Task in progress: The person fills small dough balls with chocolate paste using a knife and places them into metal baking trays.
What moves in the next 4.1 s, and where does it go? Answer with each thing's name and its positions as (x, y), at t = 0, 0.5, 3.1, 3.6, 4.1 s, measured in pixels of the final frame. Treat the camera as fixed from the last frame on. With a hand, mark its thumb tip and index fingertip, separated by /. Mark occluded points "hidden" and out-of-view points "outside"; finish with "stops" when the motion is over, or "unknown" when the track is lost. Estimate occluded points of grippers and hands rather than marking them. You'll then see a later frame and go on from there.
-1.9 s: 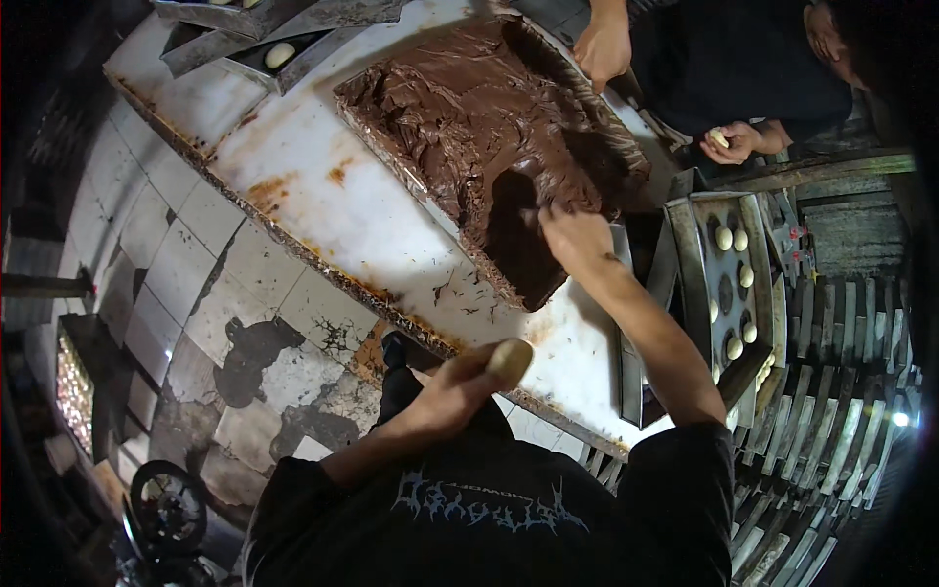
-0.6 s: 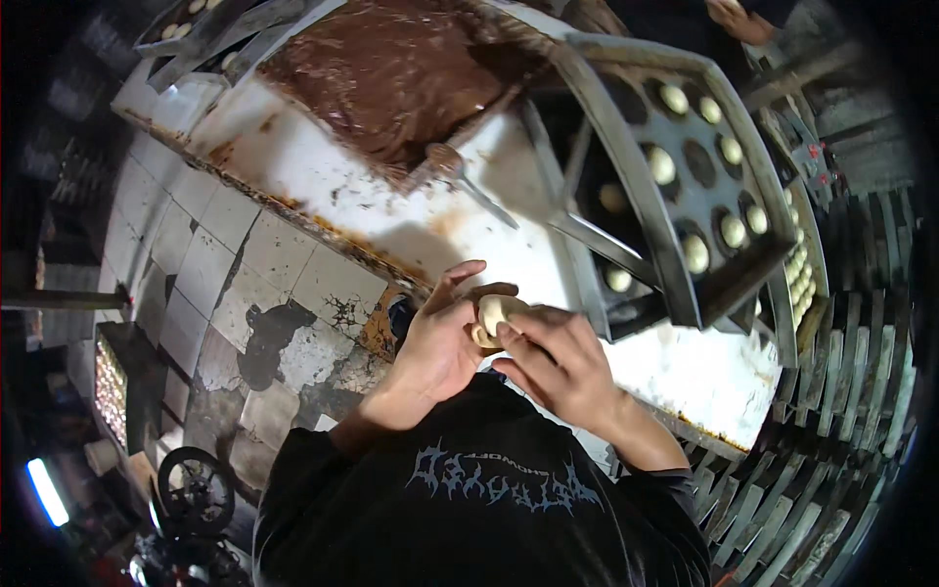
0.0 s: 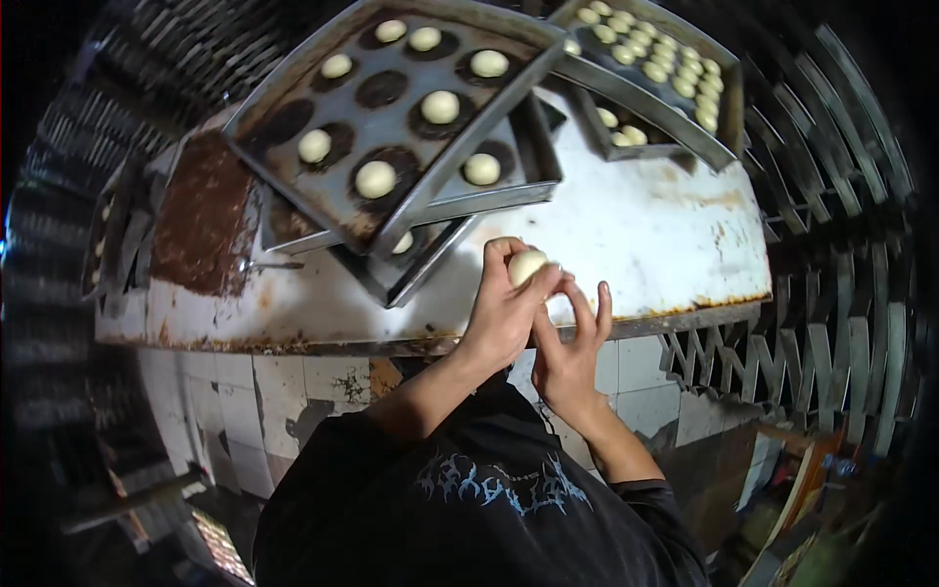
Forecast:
metal baking tray with shredded topping: hidden hidden hidden outside (322, 74)
dough ball: (527, 267) hidden (370, 192) stops
left hand: (552, 268)/(524, 248) (489, 356)/(477, 311) (455, 387)/(451, 381) (411, 429)/(414, 432) (343, 433)/(343, 425)
right hand: (552, 337)/(534, 306) (535, 281)/(530, 271) unknown

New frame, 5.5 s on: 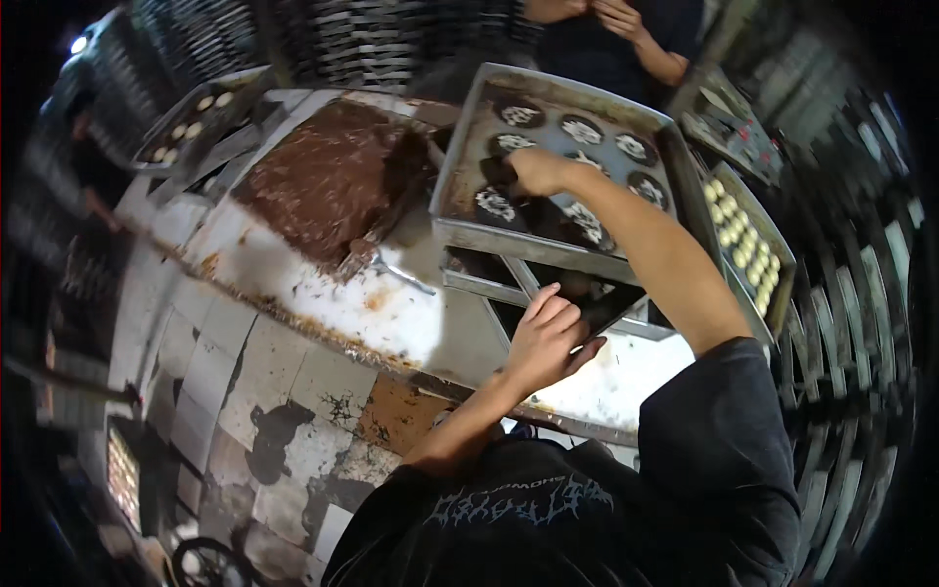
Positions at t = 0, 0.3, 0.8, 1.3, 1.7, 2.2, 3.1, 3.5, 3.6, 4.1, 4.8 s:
metal spoon: (390, 270) (390, 270) (390, 270) (390, 270) (390, 270) (384, 258) (313, 283) (396, 265) (386, 269) (393, 281) (393, 281)
dough ball: hidden hidden hidden (771, 299) (425, 424) (339, 350) (270, 281) (279, 340) (299, 346) (527, 413) (649, 389)
left hand: (598, 338)/(576, 335) (596, 350)/(574, 337) (550, 370)/(547, 343) (615, 462)/(616, 435) (419, 410)/(425, 399) (339, 350)/(340, 336) (244, 301)/(267, 278) (267, 352)/(277, 332) (286, 351)/(297, 332) (519, 414)/(532, 391) (645, 404)/(650, 369)
right hand: (510, 185)/(512, 172) (708, 450)/(699, 439) (761, 300)/(764, 304) (755, 307)/(760, 309) (490, 462)/(482, 435) (380, 272)/(384, 269) (313, 288)/(306, 279) (394, 279)/(393, 268) (381, 289)/(382, 280) (530, 440)/(535, 422) (674, 386)/(672, 378)

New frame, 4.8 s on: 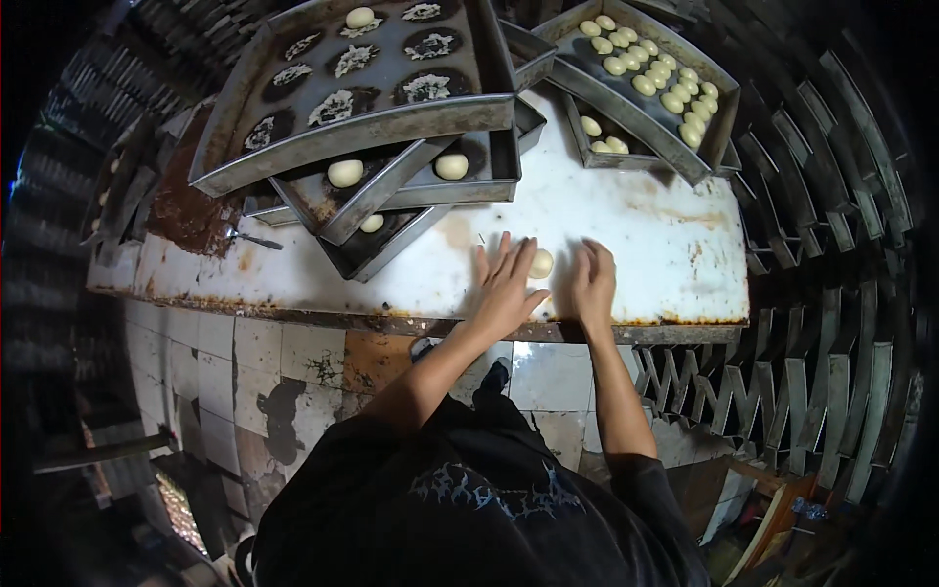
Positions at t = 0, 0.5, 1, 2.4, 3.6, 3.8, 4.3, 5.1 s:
metal spoon: (249, 238) (249, 238) (249, 238) (249, 238) (166, 223) (114, 237) (198, 306) (235, 251)
dough ball: (538, 264) (493, 209) (416, 127) (333, 100) stops
dough ball: hidden hidden hidden (358, 362) (210, 380) (191, 356) (160, 326) (307, 364)
left hand: (538, 284)/(527, 239) (361, 331)/(359, 306) (367, 342)/(373, 317) (344, 364)/(348, 336) (206, 385)/(210, 366) (187, 360)/(192, 342) (154, 340)/(159, 317) (258, 342)/(303, 317)
right hand: (578, 255)/(575, 246) (550, 215)/(555, 223) (413, 132)/(415, 112) (300, 319)/(294, 303) (161, 219)/(167, 222) (125, 246)/(130, 246) (211, 304)/(200, 302) (293, 327)/(311, 336)

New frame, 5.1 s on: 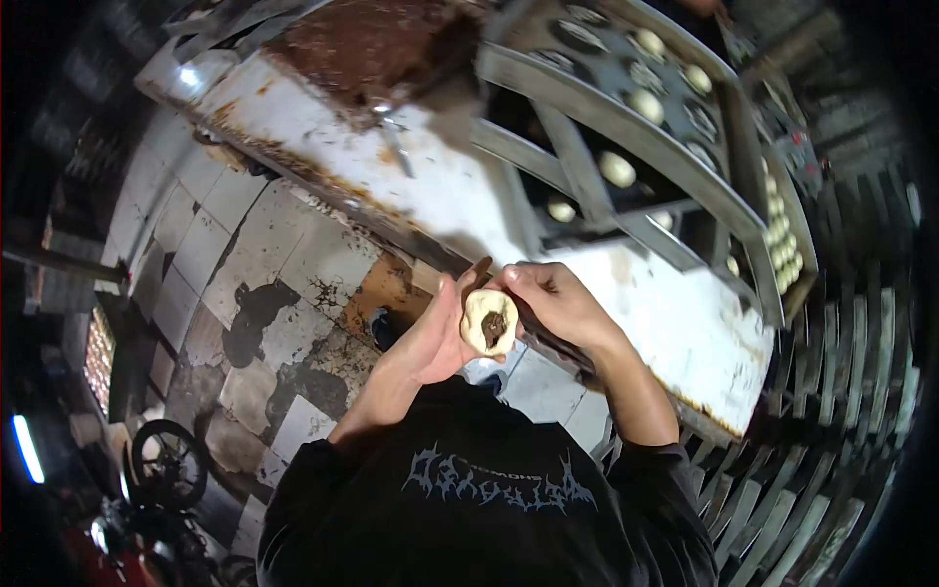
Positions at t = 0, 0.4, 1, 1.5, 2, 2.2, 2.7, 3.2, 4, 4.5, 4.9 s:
metal spoon: (393, 139) (393, 139) (393, 139) (393, 139) (393, 139) (393, 139) (393, 139) (393, 139) (393, 139) (369, 79) (363, 96)
dough ball: (489, 321) (631, 370) (672, 358) (670, 359) (669, 359) (668, 359) (710, 157) stops
dough ball: hidden hidden hidden hidden hidden hidden hidden hidden (375, 235) (390, 168) (328, 183)
left hand: (440, 265)/(506, 269) (626, 364)/(640, 350) (673, 363)/(678, 333) (611, 339)/(614, 313) (553, 326)/(562, 308) (537, 314)/(550, 299) (554, 327)/(558, 312) (568, 350)/(571, 338) (339, 217)/(344, 201) (348, 167)/(351, 138) (284, 156)/(304, 149)
right hand: (502, 275)/(494, 291) (645, 374)/(651, 359) (689, 354)/(693, 344) (651, 325)/(652, 319) (657, 323)/(659, 320) (673, 350)/(678, 336) (751, 148)/(755, 152) (754, 231)/(755, 226) (364, 157)/(379, 128) (372, 80)/(376, 76) (375, 90)/(383, 95)

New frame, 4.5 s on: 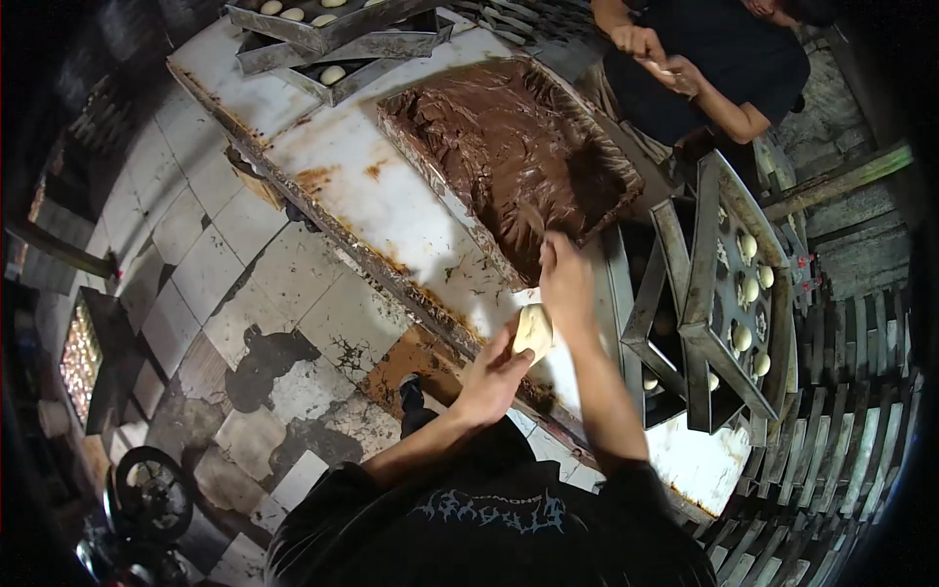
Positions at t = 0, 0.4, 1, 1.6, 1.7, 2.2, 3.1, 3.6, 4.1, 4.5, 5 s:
metal spoon: (540, 238) (522, 247) (563, 282) (557, 302) (557, 302) (557, 302) (557, 302) (557, 302) (557, 302) (557, 302) (547, 291)
dough ball: (533, 332) (451, 319) (460, 284) (591, 430) (632, 447) (689, 447) (707, 376) (716, 309) stops
dough ball: hidden hidden hidden hidden hidden hidden hidden hidden (782, 399) (783, 396) (706, 391)
left hand: (527, 356)/(518, 309) (437, 308)/(453, 297) (435, 294)/(446, 245) (586, 422)/(575, 383) (624, 448)/(625, 417) (698, 453)/(700, 441) (616, 463)/(625, 444) (614, 467)/(624, 450) (619, 488)/(622, 475) (647, 489)/(650, 475) (640, 472)/(646, 452)
right hand: (548, 246)/(548, 236) (544, 253)/(543, 254) (567, 299)/(568, 283) (605, 454)/(611, 444) (637, 468)/(648, 461) (677, 485)/(684, 474) (664, 461)/(669, 456) (736, 305)/(731, 300) (773, 395)/(772, 399) (784, 395)/(783, 394) (640, 480)/(641, 475)

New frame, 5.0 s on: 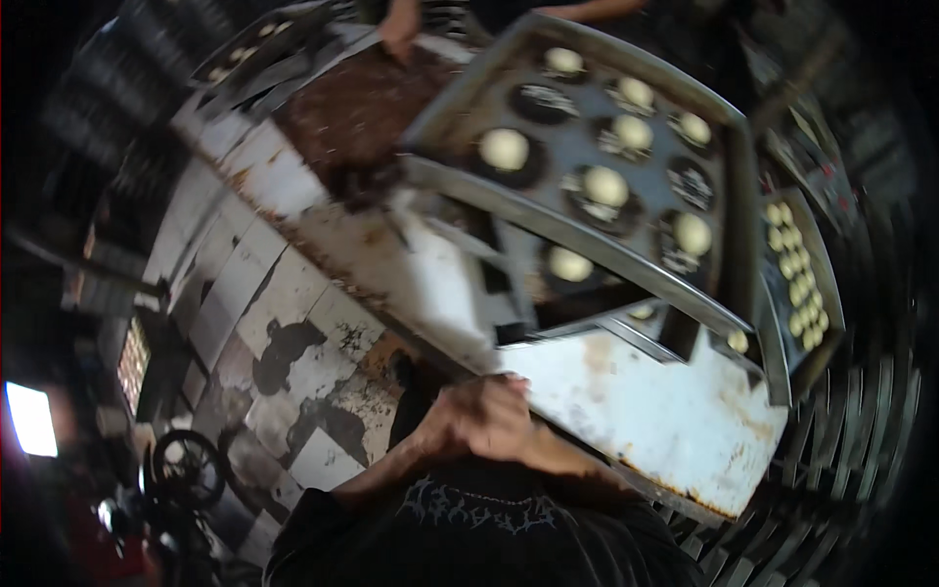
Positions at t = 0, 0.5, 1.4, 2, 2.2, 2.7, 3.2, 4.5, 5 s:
metal spoon: (371, 206) (356, 197) (350, 195) (386, 208) (386, 208) (386, 208) (386, 208) hidden hidden
dough ball: (642, 307) (330, 273) (275, 180) (309, 266) (362, 293) (654, 413) hidden (695, 174) (695, 174)
left hand: (482, 406)/(497, 380) (346, 285)/(348, 264) (253, 188)/(270, 164) (319, 262)/(341, 231) (364, 299)/(384, 273) (651, 423)/(660, 406) (517, 404)/(522, 390) (553, 409)/(559, 394) (631, 463)/(635, 457)
right hand: (461, 410)/(451, 398) (366, 214)/(365, 201) (369, 206)/(355, 186) (314, 259)/(320, 253) (368, 312)/(369, 293) (651, 447)/(655, 431) (672, 404)/(672, 408) unknown

